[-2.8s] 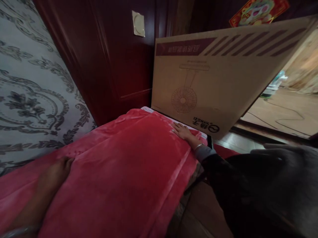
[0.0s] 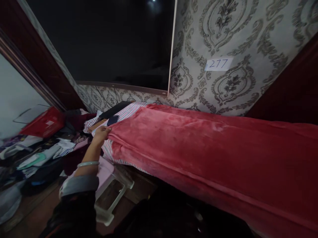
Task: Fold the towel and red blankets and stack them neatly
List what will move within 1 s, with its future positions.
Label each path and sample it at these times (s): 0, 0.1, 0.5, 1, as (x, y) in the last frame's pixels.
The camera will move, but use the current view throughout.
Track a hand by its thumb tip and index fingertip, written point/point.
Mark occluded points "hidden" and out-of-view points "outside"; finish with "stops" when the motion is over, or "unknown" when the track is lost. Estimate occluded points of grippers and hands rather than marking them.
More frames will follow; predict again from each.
left hand: (114, 129)/(112, 131) (113, 130)/(111, 132) (116, 136)/(113, 137) (148, 150)/(148, 140)

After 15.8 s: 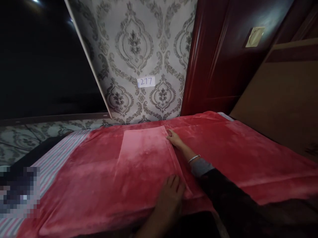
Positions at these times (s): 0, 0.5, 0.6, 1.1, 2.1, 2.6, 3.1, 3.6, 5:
left hand: (178, 195)/(185, 183) (151, 191)/(150, 174) (142, 191)/(140, 174) (139, 192)/(138, 175) (162, 202)/(164, 189) (152, 196)/(152, 183) (140, 196)/(145, 193) (171, 185)/(172, 185) (175, 187)/(176, 181)
right hand: (165, 137)/(165, 128) (178, 168)/(178, 151) (180, 176)/(179, 156) (183, 189)/(179, 165) (189, 196)/(184, 173) (186, 186)/(177, 171) (189, 187)/(181, 185) (190, 186)/(181, 179) (186, 181)/(182, 181)

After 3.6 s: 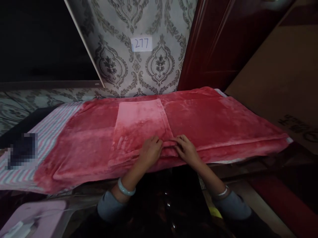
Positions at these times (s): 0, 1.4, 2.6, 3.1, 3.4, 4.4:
left hand: (161, 146)/(162, 146) (165, 147)/(166, 143) (171, 145)/(173, 144) (160, 152)/(164, 146) (140, 155)/(145, 145) (153, 159)/(160, 145)
right hand: (177, 145)/(170, 141) (174, 144)/(171, 143) (175, 144)/(171, 143) (165, 151)/(160, 139) (166, 152)/(162, 140) (170, 151)/(162, 141)

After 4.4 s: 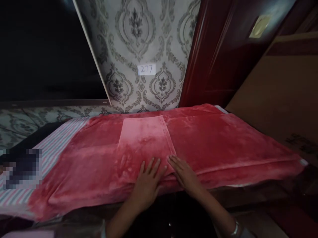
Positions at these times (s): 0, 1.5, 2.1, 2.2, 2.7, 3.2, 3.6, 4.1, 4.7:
left hand: (157, 180)/(164, 164) (161, 117)/(158, 118) (163, 117)/(162, 114) (161, 117)/(160, 113) (141, 124)/(138, 120) (140, 126)/(136, 122) (136, 126)/(131, 122) (138, 133)/(136, 126) (135, 151)/(137, 141)
right hand: (175, 171)/(166, 160) (174, 167)/(170, 156) (176, 166)/(171, 158) (176, 163)/(172, 156) (151, 134)/(154, 125) (150, 129)/(153, 124) (151, 129)/(154, 123) (148, 135)/(148, 128) (167, 148)/(165, 140)

